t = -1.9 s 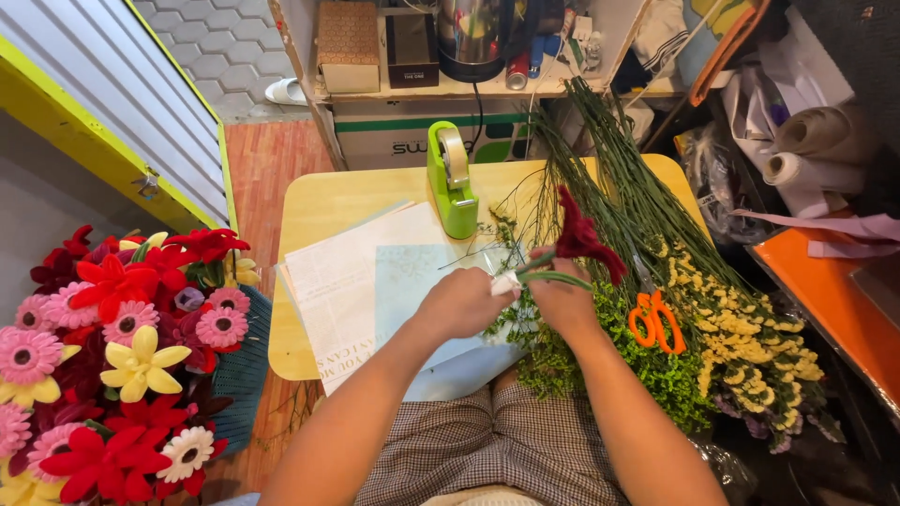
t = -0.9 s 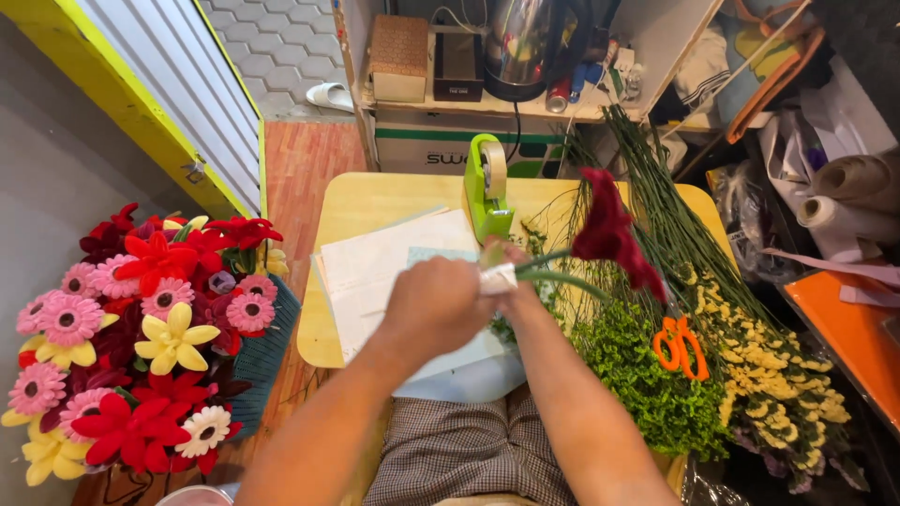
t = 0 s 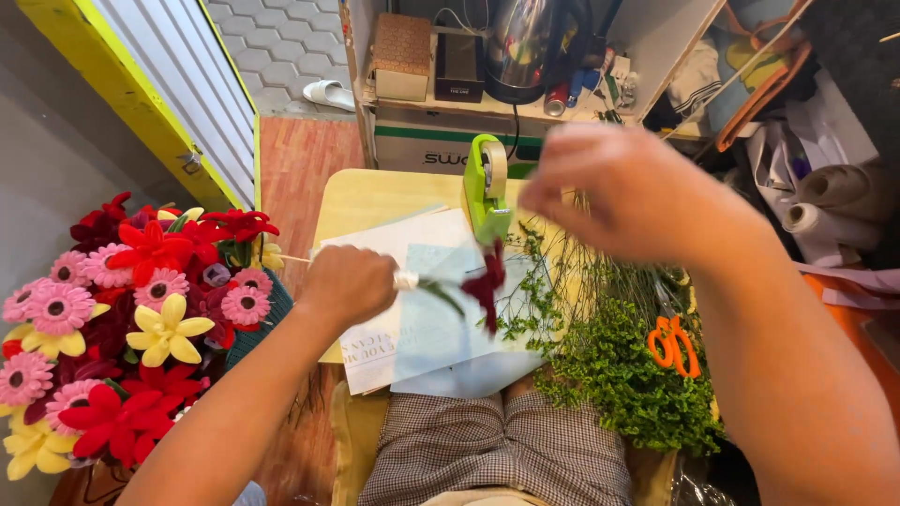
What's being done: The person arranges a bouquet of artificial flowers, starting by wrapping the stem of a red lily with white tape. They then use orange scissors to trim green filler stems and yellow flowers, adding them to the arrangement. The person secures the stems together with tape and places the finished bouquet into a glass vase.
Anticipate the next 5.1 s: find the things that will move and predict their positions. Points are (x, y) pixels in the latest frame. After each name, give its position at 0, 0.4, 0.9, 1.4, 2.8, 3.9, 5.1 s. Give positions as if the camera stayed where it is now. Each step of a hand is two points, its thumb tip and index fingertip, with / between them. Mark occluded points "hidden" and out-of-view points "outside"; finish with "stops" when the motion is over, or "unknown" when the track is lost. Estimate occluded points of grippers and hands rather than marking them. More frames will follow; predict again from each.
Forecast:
dark red artificial lily: (457, 284) (416, 247) (461, 312) (454, 253) (507, 204) (520, 218) (467, 249)
left hand: (381, 276)/(369, 288) (366, 270)/(353, 277) (384, 297)/(380, 296) (389, 281)/(373, 294) (454, 270)/(452, 250) (466, 281)/(458, 259) (483, 290)/(481, 283)
right hand: (531, 204)/(525, 211) (464, 318)/(461, 316) (497, 288)/(496, 294) (413, 359)/(412, 351) (467, 265)/(468, 260) (474, 271)/(506, 242) (454, 300)/(470, 272)

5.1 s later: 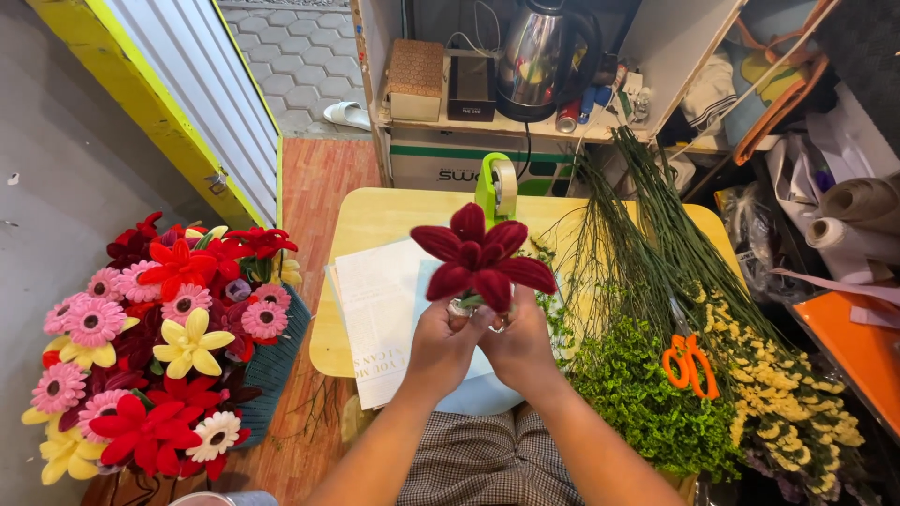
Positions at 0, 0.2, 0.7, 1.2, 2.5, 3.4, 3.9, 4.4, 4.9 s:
dark red artificial lily: (478, 264) (466, 271) (474, 315) (440, 339) (413, 264) (500, 244) (441, 253) (382, 274) (387, 269)
bunch of green filler sprigs: (534, 304) (534, 304) (534, 304) (534, 304) (534, 304) (534, 304) (534, 304) (534, 304) (605, 309)
left hand: (493, 305)/(492, 298) (467, 303)/(487, 300) (461, 299)/(476, 302) (426, 306)/(434, 313) (462, 305)/(448, 316) (479, 330)/(474, 291) (430, 317)/(422, 303) (460, 322)/(433, 298) (549, 292)/(538, 286)
right hand: (464, 315)/(481, 287) (470, 311)/(472, 326) (471, 324)/(494, 284) (517, 253)/(487, 267) (442, 356)/(450, 328) (474, 310)/(476, 297) (500, 335)/(499, 323) (677, 355)/(697, 345) (671, 359)/(697, 342)

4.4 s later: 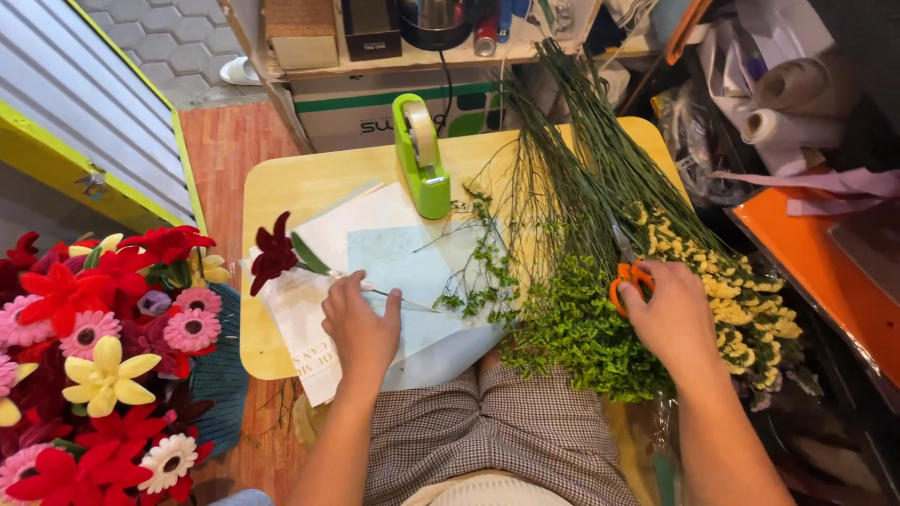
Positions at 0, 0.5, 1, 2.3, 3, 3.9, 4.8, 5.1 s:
orange-handled scissors: (629, 274) (629, 270) (648, 282) (549, 288) (544, 301) (552, 287) (580, 303) (599, 255)
bunch of green filler sprigs: (481, 278) (501, 279) (500, 270) (473, 275) (448, 279) (441, 285) (500, 273) (498, 276)
left hand: (397, 295)/(363, 275) (489, 242)/(479, 236) (491, 214)/(490, 217) (481, 226)/(481, 218) (475, 216)/(478, 224) (471, 224)/(475, 231) (532, 213)/(513, 215) (527, 207)/(519, 207)
right hand: (623, 285)/(642, 270) (617, 291)/(641, 268) (634, 269)/(634, 268) (540, 292)/(522, 290) (549, 304)/(517, 302) (552, 272)/(525, 277) (583, 292)/(551, 304) (580, 255)/(559, 270)

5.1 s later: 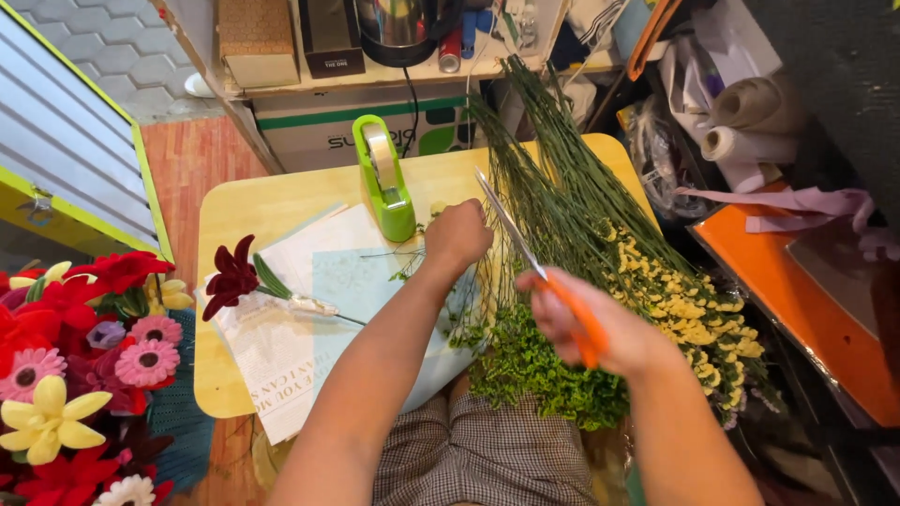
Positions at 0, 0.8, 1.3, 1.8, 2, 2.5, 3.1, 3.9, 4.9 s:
orange-handled scissors: (551, 288) (530, 306) (520, 306) (519, 300) (523, 302) (512, 302) (502, 291) (499, 305) (479, 305)
bunch of green filler sprigs: (453, 309) (429, 300) (431, 297) (426, 286) (425, 287) (430, 287) (428, 291) (316, 300) (332, 316)
left hand: (488, 229)/(481, 229) (462, 243)/(466, 237) (459, 254)/(468, 235) (458, 249)/(456, 230) (455, 250)/(454, 243) (454, 245)/(455, 243) (456, 253)/(458, 247) (385, 257)/(387, 257) (394, 275)/(403, 279)
right hand: (535, 286)/(517, 299) (515, 316)/(521, 320) (510, 311)/(510, 317) (508, 309)/(509, 314) (521, 293)/(514, 311) (541, 272)/(497, 309) (517, 260)/(485, 290) (500, 332)/(526, 290) (441, 258)/(426, 270)

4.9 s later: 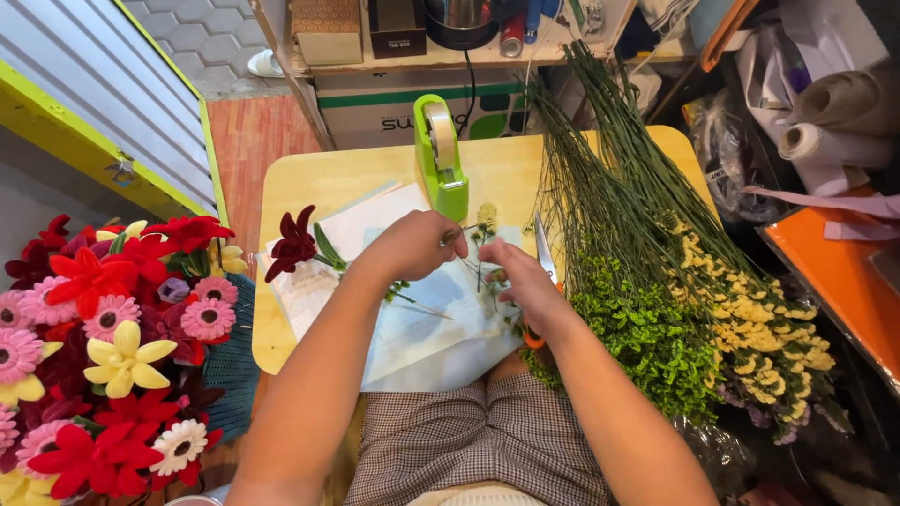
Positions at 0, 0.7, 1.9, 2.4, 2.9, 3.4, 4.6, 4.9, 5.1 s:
orange-handled scissors: (543, 274) (543, 274) (544, 296) (580, 323) (489, 370) (491, 340) (622, 353) (593, 328) (582, 314)
bunch of green filler sprigs: (394, 285) (420, 291) (409, 242) stops
small green filler sprig: hidden hidden hidden hidden (522, 320) (522, 320) (508, 311) (498, 300) (498, 299)
left hand: (451, 252)/(458, 258) (438, 217)/(437, 225) (467, 222)/(452, 210) (510, 254)/(511, 256) (528, 275)/(525, 273) (474, 328)/(471, 321) (512, 271)/(513, 248) (512, 254)/(502, 237) (512, 253)/(516, 242)
right hand: (498, 241)/(480, 251) (432, 275)/(440, 263) (538, 316)/(556, 294) (565, 311)/(584, 287) (523, 344)/(546, 316) (482, 384)/(494, 349) (607, 358)/(607, 382) (582, 327)/(576, 358) (569, 307)/(569, 336)

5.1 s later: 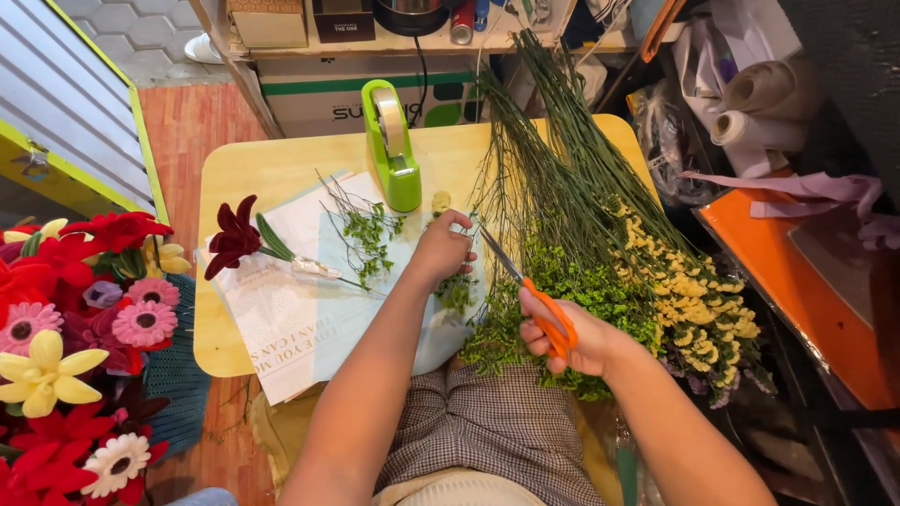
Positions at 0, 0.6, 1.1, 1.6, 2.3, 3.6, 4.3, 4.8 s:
orange-handled scissors: (534, 298) (525, 283) (528, 283) (503, 287) (483, 291) stops
bunch of green filler sprigs: (363, 231) (363, 231) (363, 231) (363, 231) (363, 231) (358, 258) (370, 258) (361, 239)
small green filler sprig: (454, 288) (450, 286) (452, 290) (453, 305) (357, 247) hidden hidden hidden
left hand: (466, 241)/(470, 230) (470, 242)/(479, 239) (479, 239)/(482, 241) (462, 247)/(466, 246) (330, 203)/(330, 211) (305, 257)/(305, 267) (309, 260)/(313, 269) (313, 261)/(318, 271)
right hand: (521, 292)/(523, 321) (513, 272)/(513, 302) (513, 272)/(517, 298) (509, 297)/(531, 277) (477, 305)/(505, 281) (325, 221)/(320, 228) (355, 218)/(342, 218) (401, 209)/(397, 204)

